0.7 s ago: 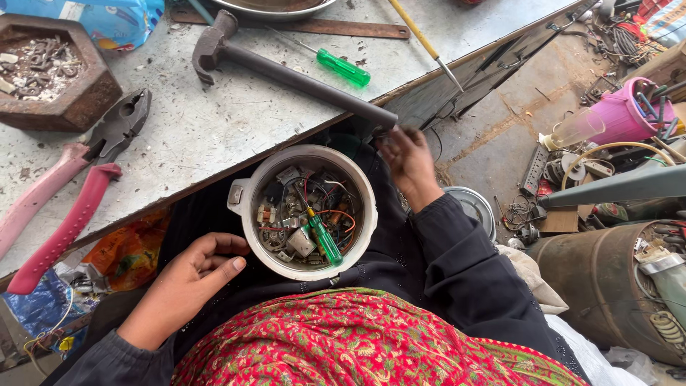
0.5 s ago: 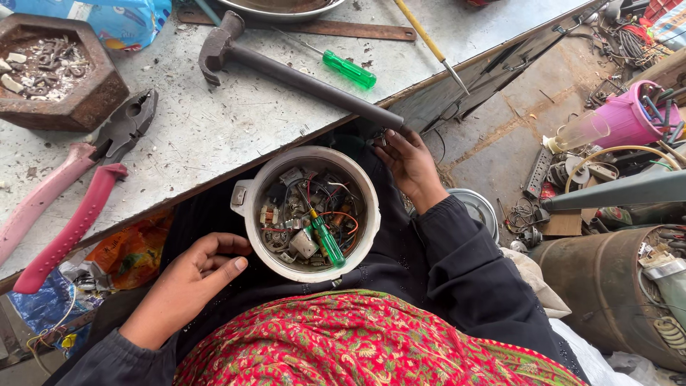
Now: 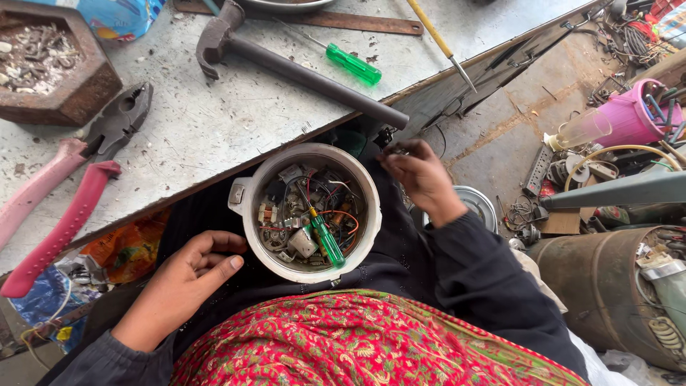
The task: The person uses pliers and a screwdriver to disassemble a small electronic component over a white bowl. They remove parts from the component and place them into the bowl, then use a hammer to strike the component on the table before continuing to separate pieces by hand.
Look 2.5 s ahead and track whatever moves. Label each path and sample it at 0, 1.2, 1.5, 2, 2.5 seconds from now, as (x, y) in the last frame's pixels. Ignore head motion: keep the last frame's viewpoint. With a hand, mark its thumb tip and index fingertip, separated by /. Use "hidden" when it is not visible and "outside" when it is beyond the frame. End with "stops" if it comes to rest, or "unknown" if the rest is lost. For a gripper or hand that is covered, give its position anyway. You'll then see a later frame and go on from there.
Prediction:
small dark metal electronic component: (394, 153) (340, 285) (425, 146) (388, 141) (532, 182)
left hand: (237, 263)/(241, 246) (314, 315)/(312, 303) (307, 305)/(309, 285) (299, 304)/(300, 283) (267, 309)/(270, 288)
right hand: (392, 158)/(398, 141) (353, 291)/(334, 259) (426, 151)/(422, 140) (396, 143)/(393, 137) (527, 195)/(540, 176)

